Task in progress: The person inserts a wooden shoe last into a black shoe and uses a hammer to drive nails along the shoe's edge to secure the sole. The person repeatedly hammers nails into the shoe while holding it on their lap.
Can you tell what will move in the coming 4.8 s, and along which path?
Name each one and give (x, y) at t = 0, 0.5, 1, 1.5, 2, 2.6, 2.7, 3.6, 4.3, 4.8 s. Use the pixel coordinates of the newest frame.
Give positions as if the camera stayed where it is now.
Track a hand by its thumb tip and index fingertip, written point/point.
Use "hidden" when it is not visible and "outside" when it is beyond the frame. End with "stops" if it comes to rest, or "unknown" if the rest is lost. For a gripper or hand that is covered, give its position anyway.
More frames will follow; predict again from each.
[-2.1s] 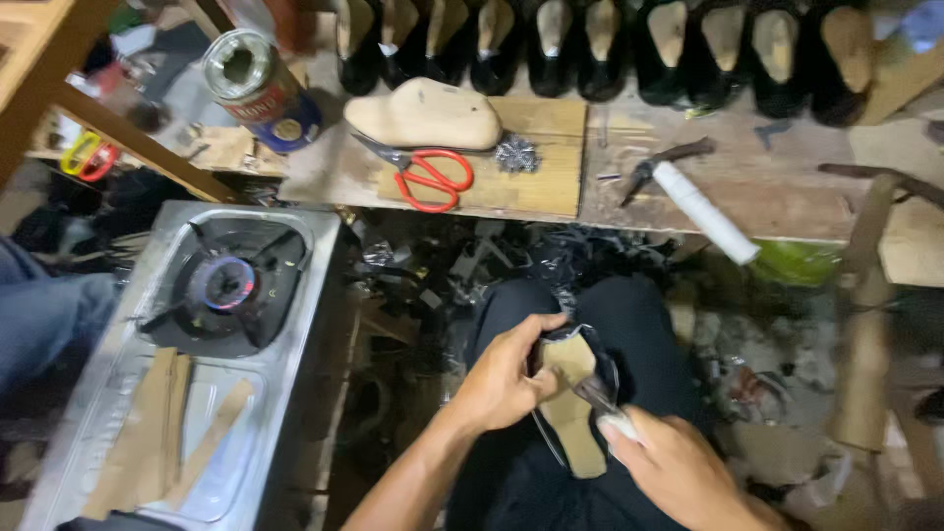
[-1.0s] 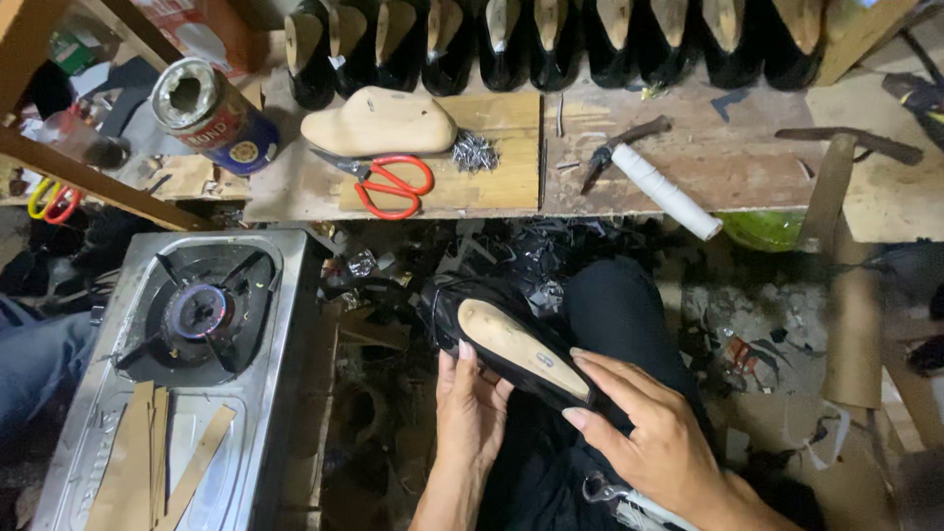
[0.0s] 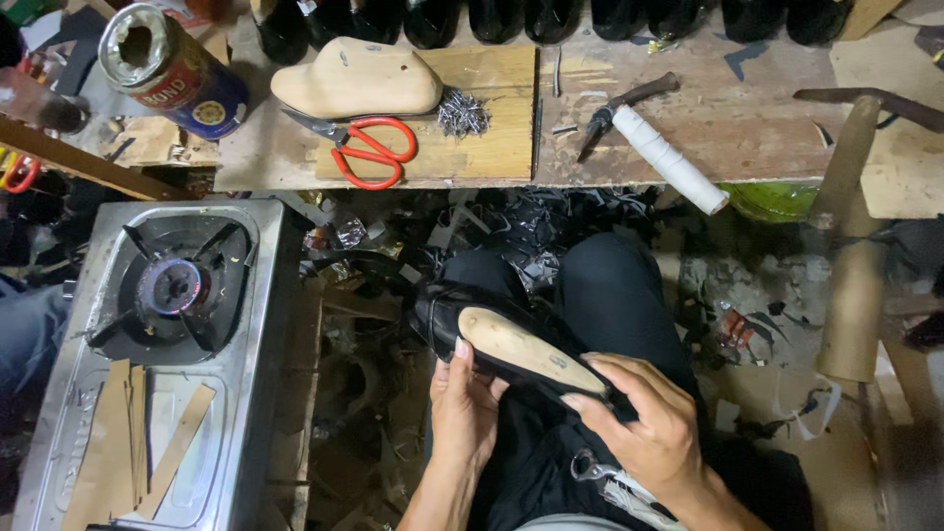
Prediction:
black shoe on wooden last: (509, 348) (534, 428) (554, 414) (559, 424) (595, 426) (568, 328) (569, 331) (566, 318) (554, 310) (553, 318)
pincers with white-wrapped handles: (619, 484) (619, 484) (619, 484) (619, 484) (619, 484) (679, 464) (739, 425) (657, 303) (663, 312) (862, 292)
left hand: (461, 345)/(470, 332) (498, 412)/(511, 371) (507, 393)/(514, 384) (502, 403)/(530, 388) (536, 427)/(577, 384) (603, 369)/(596, 325) (605, 368)/(591, 327) (613, 331)/(601, 309) (605, 334)/(598, 298) (599, 338)/(590, 299)
right hand: (570, 399)/(592, 362) (615, 407)/(594, 378) (612, 403)/(613, 397) (620, 397)/(621, 391) (643, 389)/(623, 354) (670, 470)/(649, 422) (696, 424)/(711, 369) (649, 311)/(648, 323) (638, 320)/(636, 296) (764, 289)/(752, 263)

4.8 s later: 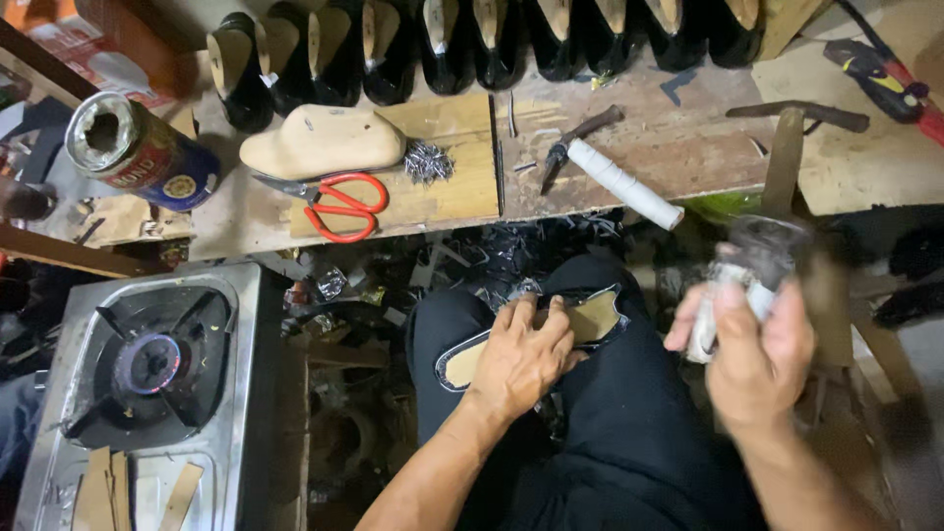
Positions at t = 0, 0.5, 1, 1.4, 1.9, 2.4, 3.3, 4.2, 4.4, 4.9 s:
black shoe on wooden last: (534, 339) (524, 340) (528, 337) (506, 348) (510, 306) (527, 295) (529, 290) (527, 302) (532, 303) (517, 335)
pincers with white-wrapped handles: (742, 292) (607, 329) (641, 332) (697, 327) (543, 395) (527, 388) (513, 367) (533, 415) (527, 423) (549, 359)
left hand: (580, 354)/(566, 317) (578, 360)/(557, 326) (572, 357)/(550, 329) (600, 332)/(581, 300) (464, 354)/(448, 318) (484, 372)/(476, 339) (487, 342)/(484, 319) (483, 371)/(474, 320) (489, 382)/(487, 330) (470, 394)/(465, 339)
right hand: (718, 288)/(705, 265) (602, 349)/(619, 361) (630, 318)/(623, 333) (688, 321)/(692, 268) (541, 408)/(525, 398) (547, 397)/(526, 368) (533, 369)/(547, 371) (546, 416)/(533, 413) (537, 423)/(523, 421) (568, 368)/(545, 329)

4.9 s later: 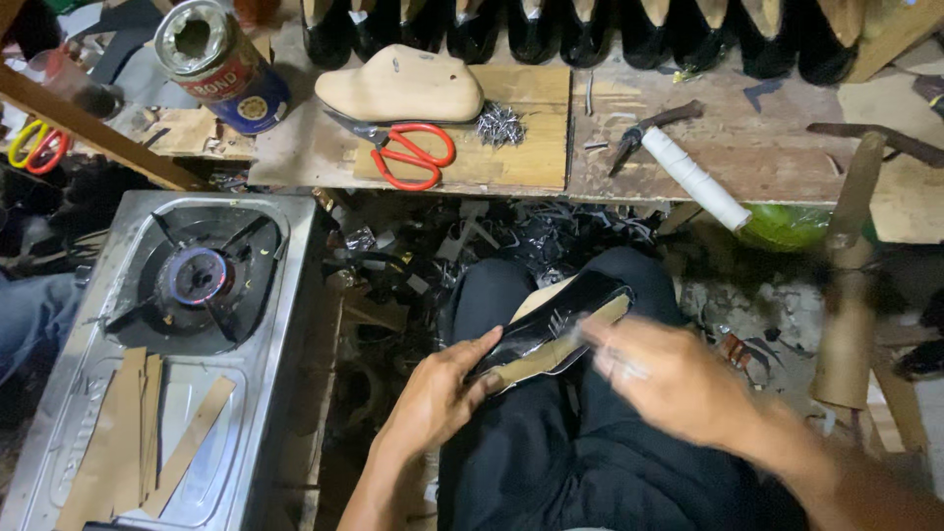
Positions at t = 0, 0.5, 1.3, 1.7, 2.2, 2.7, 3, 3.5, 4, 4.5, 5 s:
black shoe on wooden last: (552, 330) (557, 335) (478, 320) (259, 255) (450, 386) (604, 389) (615, 396) (617, 399) stops
pincers with white-wrapped handles: (608, 354) (555, 114) (576, 273) (292, 254) (526, 332) (659, 374) (636, 347) (651, 376) (667, 358) (671, 383) (660, 368)
left hand: (496, 381)/(498, 326) (511, 387)/(493, 339) (395, 370)/(362, 337) (493, 407)/(476, 376) (357, 383)/(341, 306) (615, 351)/(590, 296) (624, 358)/(609, 303) (615, 350)/(615, 307) (640, 368)/(622, 313) (622, 352)/(619, 315) (626, 339)/(626, 306)
right hand: (603, 370)/(585, 328) (574, 136)/(558, 100) (554, 322)/(550, 267) (316, 273)/(278, 223) (521, 349)/(495, 344) (660, 391)/(637, 367) (679, 360)/(632, 327) (660, 405)/(651, 353) (717, 393)/(672, 340) (669, 405)/(660, 383) (666, 393)/(660, 336)

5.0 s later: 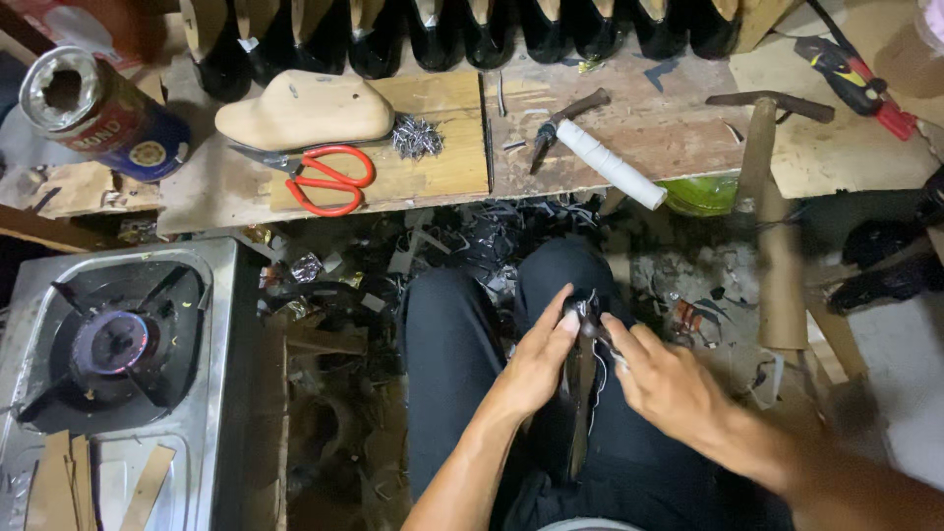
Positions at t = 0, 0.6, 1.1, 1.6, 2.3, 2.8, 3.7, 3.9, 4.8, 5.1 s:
black shoe on wooden last: (580, 383) (583, 388) (588, 390) (584, 396) (579, 408) (578, 405) (551, 410) (543, 411) (535, 392) (539, 395)
pincers with white-wrapped handles: (609, 342) (620, 344) (627, 350) (626, 364) (636, 410) (624, 392) (579, 391) (605, 454) hidden hidden
hammer with white-wrapped handle: (600, 156) (600, 156) (600, 156) (600, 156) (600, 156) (600, 156) (600, 156) (600, 156) (662, 176) (580, 340)
left hand: (571, 320)/(569, 287) (582, 331)/(579, 291) (586, 330)/(574, 301) (581, 338)/(572, 310) (570, 366)/(564, 329) (578, 383)/(566, 327) (527, 340)/(537, 320) (515, 345)/(520, 320) (477, 292)/(538, 298) (485, 289)/(546, 295)
right hand: (618, 365)/(604, 312) (634, 368)/(617, 315) (641, 371)/(621, 320) (628, 380)/(617, 332) (621, 417)/(619, 410) (624, 405)/(613, 380) (583, 405)/(577, 386) (602, 470)/(596, 434) (638, 214)/(658, 165) (573, 362)/(577, 330)

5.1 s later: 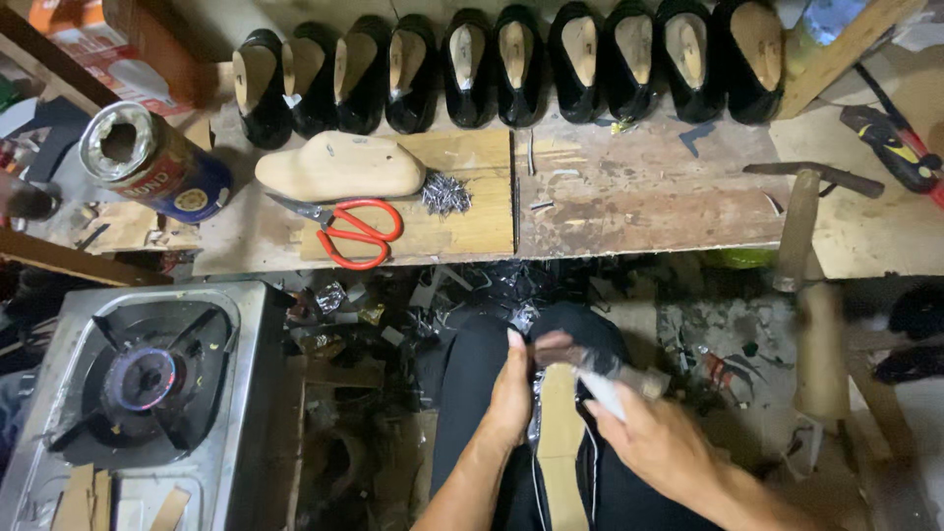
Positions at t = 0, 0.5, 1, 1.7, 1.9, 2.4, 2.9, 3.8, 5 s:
black shoe on wooden last: (559, 442) (560, 438) (556, 440) (561, 435) (564, 435) (567, 429) (559, 429) (448, 427) (407, 437)
pincers with white-wrapped handles: hidden hidden hidden hidden hidden hidden hidden (634, 516) (744, 460)
hammer with white-wrapped handle: (605, 392) (609, 378) (662, 394) (602, 388) (667, 412) (603, 368) (667, 180) (669, 203) (669, 203)
left hand: (509, 329)/(571, 338) (508, 325)/(566, 330) (499, 330)/(560, 329) (499, 324)/(556, 318) (497, 323)/(560, 314) (505, 315)/(558, 307) (562, 354)/(554, 335) (418, 382)/(407, 351) (386, 410)/(353, 363)
right hand: (596, 412)/(601, 378) (607, 408)/(607, 374) (620, 416)/(618, 407) (595, 419)/(599, 388) (637, 415)/(639, 373) (591, 391)/(604, 352) (657, 202)/(672, 155) (633, 496)/(628, 496) (772, 445)/(683, 416)

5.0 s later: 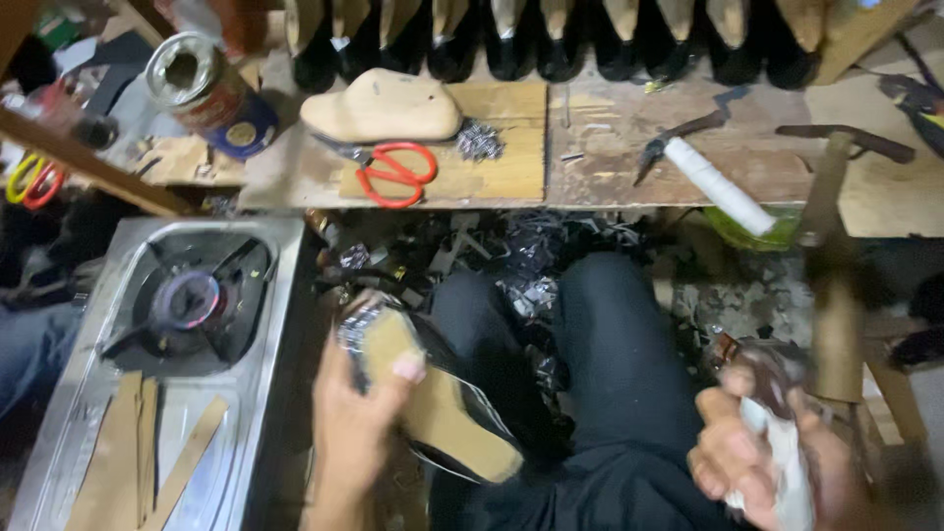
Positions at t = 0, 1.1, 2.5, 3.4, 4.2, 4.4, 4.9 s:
black shoe on wooden last: (428, 395) (603, 425) (528, 338) (556, 378) (534, 344) (540, 351) (555, 343)
pincers with white-wrapped handles: (767, 435) (684, 443) (555, 350) (630, 392) (557, 348) (588, 368) (581, 343)
left hand: (409, 367)/(378, 320) (614, 442)/(592, 376) (503, 318)/(525, 288) (558, 387)/(551, 327) (513, 327)/(527, 302) (532, 340)/(532, 307) (529, 330)/(544, 296)
right hand: (797, 421)/(705, 392) (701, 455)/(696, 456) (570, 364)/(555, 307) (630, 414)/(600, 398) (573, 372)/(560, 318) (582, 391)/(563, 356) (592, 363)/(576, 307)

